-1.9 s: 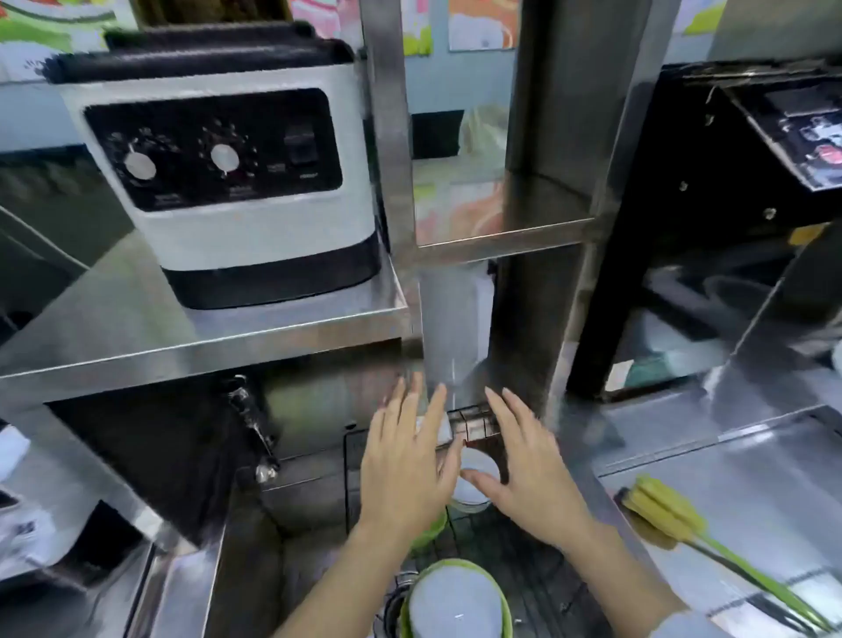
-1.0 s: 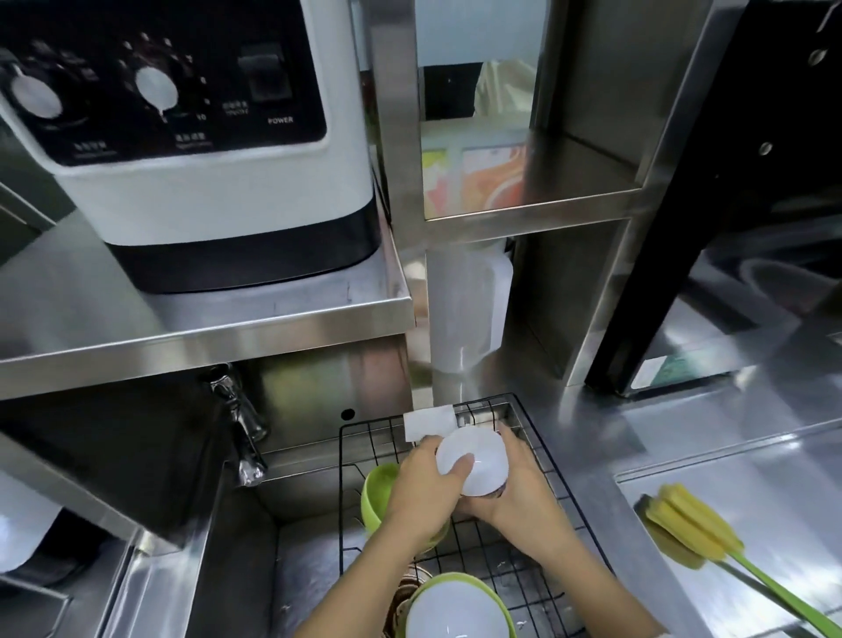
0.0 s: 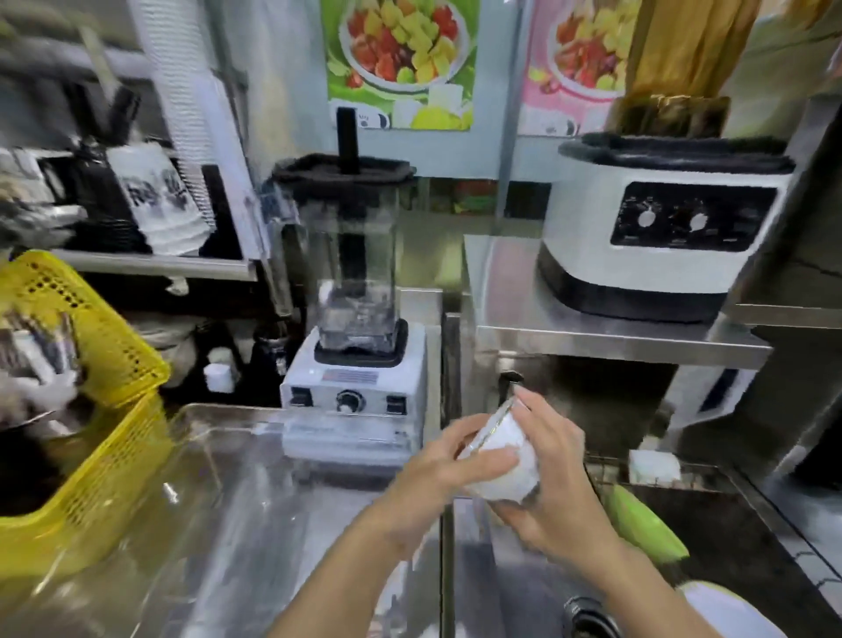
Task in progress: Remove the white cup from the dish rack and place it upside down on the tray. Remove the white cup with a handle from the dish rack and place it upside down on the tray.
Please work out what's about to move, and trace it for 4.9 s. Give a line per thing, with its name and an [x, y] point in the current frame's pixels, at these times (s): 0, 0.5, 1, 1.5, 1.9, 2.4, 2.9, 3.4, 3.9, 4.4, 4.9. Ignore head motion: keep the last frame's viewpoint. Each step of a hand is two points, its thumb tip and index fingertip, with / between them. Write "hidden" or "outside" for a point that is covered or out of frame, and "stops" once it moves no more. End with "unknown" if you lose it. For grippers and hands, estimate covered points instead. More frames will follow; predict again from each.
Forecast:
small white cup with gold trim: [501, 456] [267, 430] [217, 427] [228, 431] [220, 443] stops
plain white cup with handle: [728, 613] [728, 613] [728, 613] [728, 613] [728, 613] [728, 613] [727, 632] outside [686, 529] [469, 474] [353, 452]
left hand: [518, 459]/[517, 421] [233, 390]/[225, 366] [207, 417]/[201, 395] [189, 418]/[207, 407] [323, 414]/[298, 368] [687, 514]/[641, 455] outside/[747, 636] outside [654, 481]/[678, 500] [389, 437]/[438, 435] [375, 446]/[325, 399]
right hand: [481, 464]/[504, 394] [242, 481]/[262, 382] [189, 452]/[227, 410] [190, 443]/[238, 392] [301, 444]/[312, 367] [631, 502]/[645, 432] outside/[736, 580] outside [723, 568]/[696, 470] [474, 542]/[486, 425] [344, 514]/[352, 415]

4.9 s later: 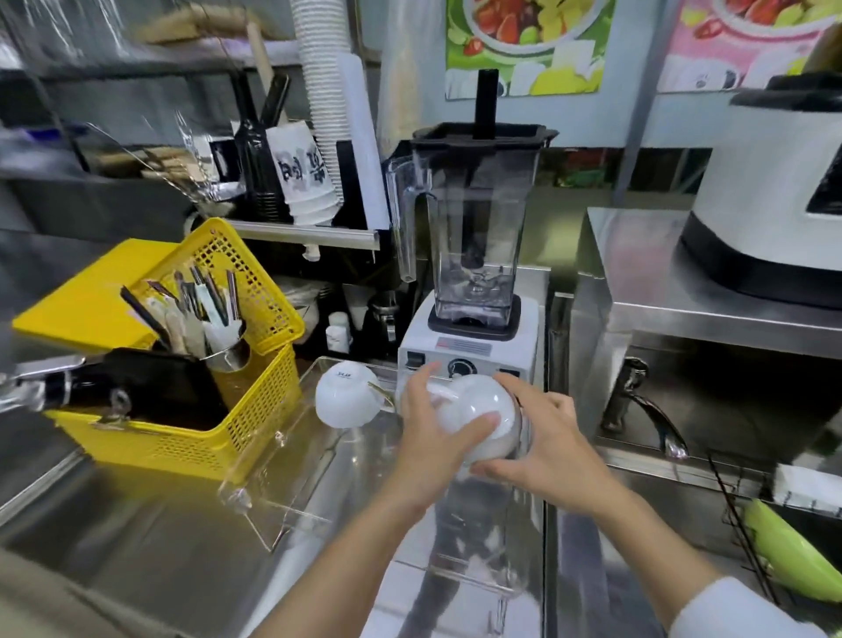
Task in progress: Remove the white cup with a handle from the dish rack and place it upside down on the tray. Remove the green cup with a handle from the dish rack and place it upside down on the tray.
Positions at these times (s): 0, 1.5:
left hand: [500, 414]/[449, 363] outside
right hand: [469, 473]/[481, 380] outside

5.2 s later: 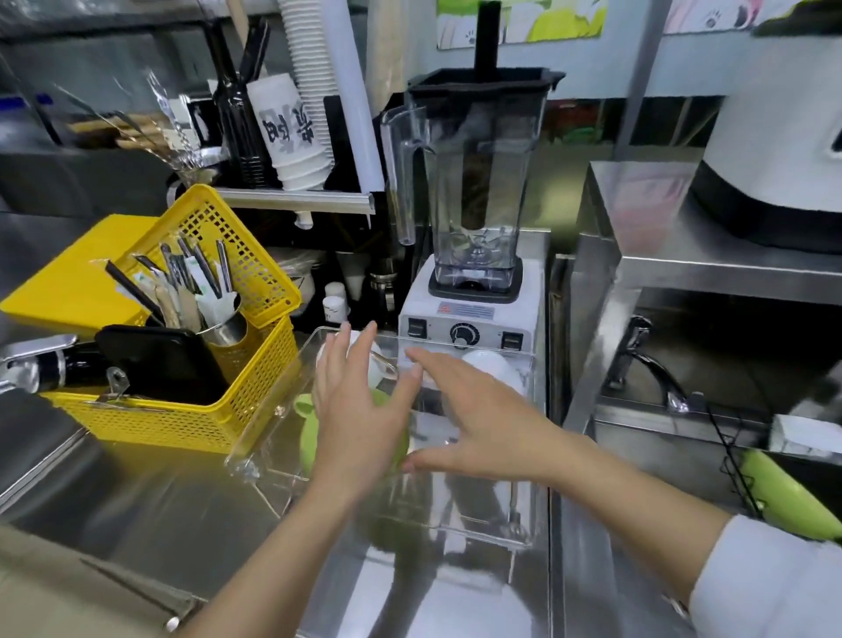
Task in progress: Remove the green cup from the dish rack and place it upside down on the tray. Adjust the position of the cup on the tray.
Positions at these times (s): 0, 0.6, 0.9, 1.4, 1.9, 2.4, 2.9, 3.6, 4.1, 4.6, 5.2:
green cup with handle: [789, 495] [789, 495] [825, 508] [806, 511] outside [767, 422] [524, 424] [475, 461] [475, 472] [472, 472] [469, 475]
left hand: [416, 363]/[377, 314] outside/[819, 376] [826, 524]/[837, 468] [811, 528]/[794, 503] outside [811, 387]/[791, 378] [567, 542]/[521, 366] [472, 532]/[480, 395] [460, 528]/[499, 408] [446, 523]/[494, 409] [463, 532]/[476, 399]
right hand: [392, 462]/[399, 341] [832, 475]/outside outside outside/[833, 532] outside [788, 416]/[771, 396] [566, 381]/[513, 380] [480, 492]/[497, 403] [473, 534]/[487, 400] [463, 540]/[489, 409] [484, 525]/[490, 418]

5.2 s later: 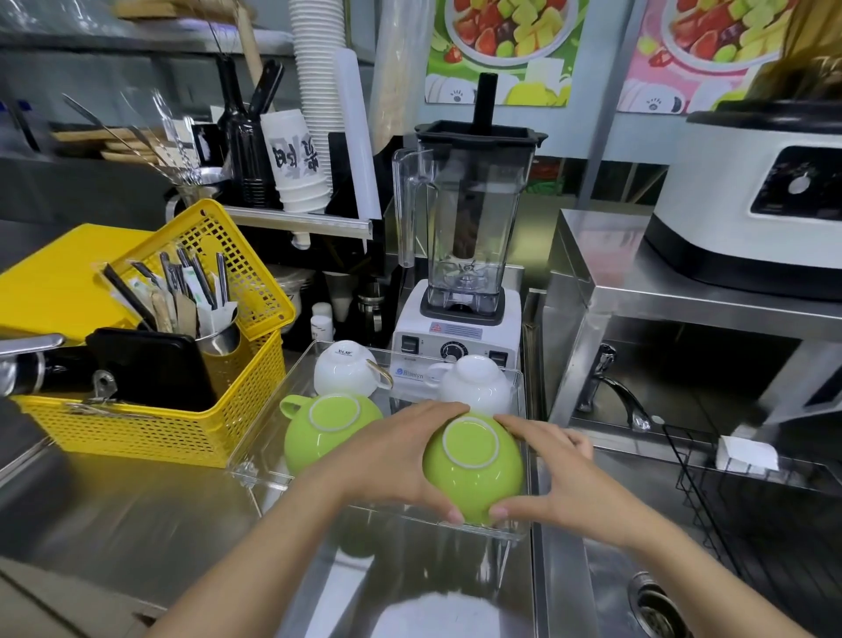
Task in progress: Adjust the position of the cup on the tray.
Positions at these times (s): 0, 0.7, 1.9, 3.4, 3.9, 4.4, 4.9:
plain white cup with handle: [475, 387] [458, 382] [429, 376] [413, 400] [455, 379] [445, 381] [446, 380]
left hand: [465, 524]/[473, 404] [468, 516]/[476, 401] [463, 497]/[476, 397] [368, 378]/[357, 340] [436, 364]/[422, 323] [442, 394]/[428, 355] [473, 393]/[426, 352]
right hand: [484, 516]/[488, 420] [465, 395]/[467, 350] [445, 378]/[444, 345] [385, 385]/[369, 363] [444, 381]/[439, 337] [421, 389]/[439, 357] [434, 366]/[436, 357]

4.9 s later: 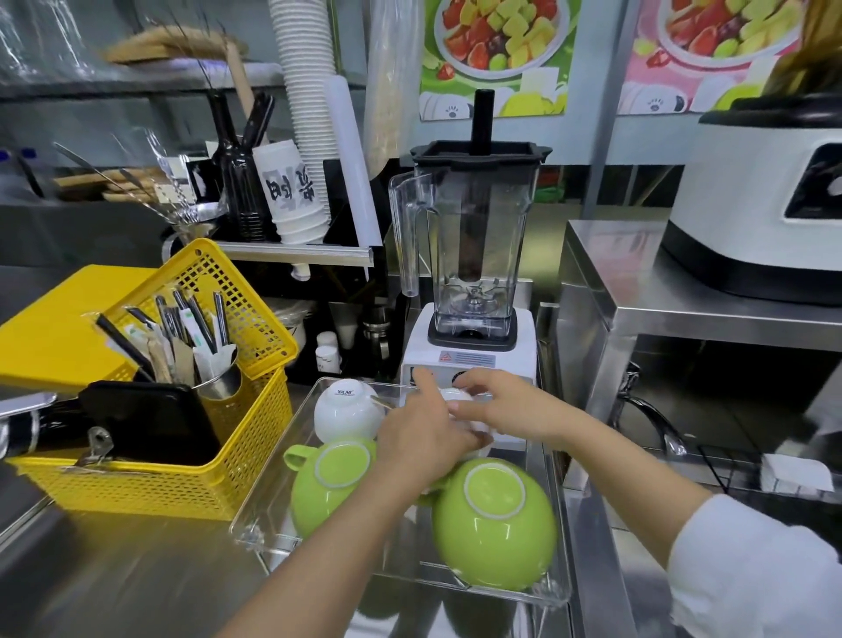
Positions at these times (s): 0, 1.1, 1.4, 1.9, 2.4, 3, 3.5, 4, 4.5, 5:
green cup with handle: [495, 521] [495, 521] [495, 521] [499, 527] [500, 525] [502, 523] [501, 524] [497, 531] [478, 525] [468, 525]
left hand: [490, 431]/[437, 388] [467, 454]/[466, 376] [456, 461]/[472, 381] [502, 494]/[453, 458] [513, 471]/[470, 441] [502, 455]/[460, 453] [474, 470]/[446, 506] [491, 473]/[449, 462] [513, 557]/[489, 428] [385, 404]/[376, 388]
right hand: [446, 405]/[448, 392] [475, 418]/[495, 422] [486, 425]/[499, 430] [521, 550]/[491, 465] [532, 586]/[479, 444] [502, 594]/[477, 427] [522, 578]/[482, 450] [530, 590]/[474, 451] [525, 550]/[472, 437] [453, 485]/[443, 419]

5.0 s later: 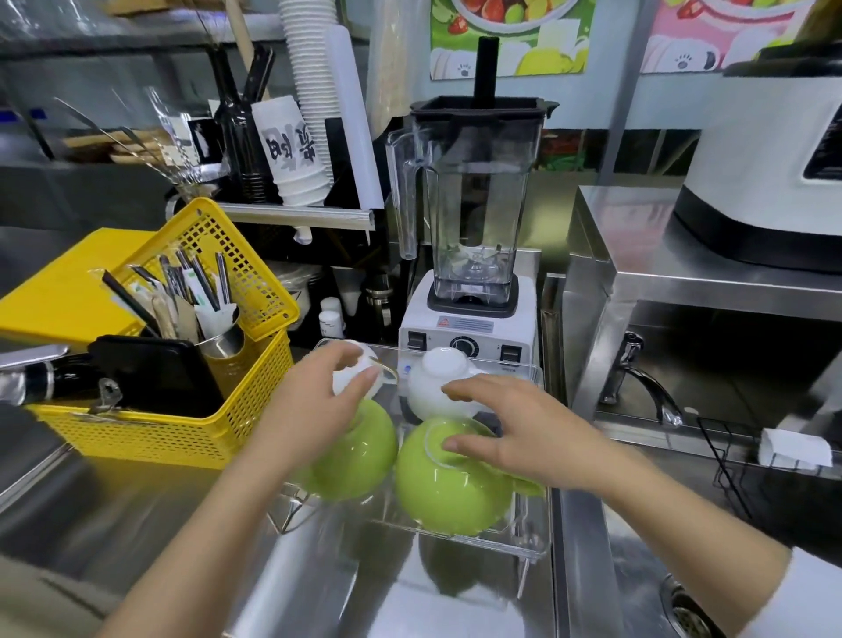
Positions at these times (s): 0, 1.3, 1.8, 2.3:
green cup with handle: [347, 450] [291, 445] [313, 452] [315, 447]
left hand: [376, 362]/[368, 347] [314, 442]/[302, 414] [336, 482]/[329, 382] [341, 478]/[324, 382]
right hand: [438, 440]/[433, 379] [295, 515]/[328, 383] [365, 484]/[325, 396] [376, 468]/[313, 399]

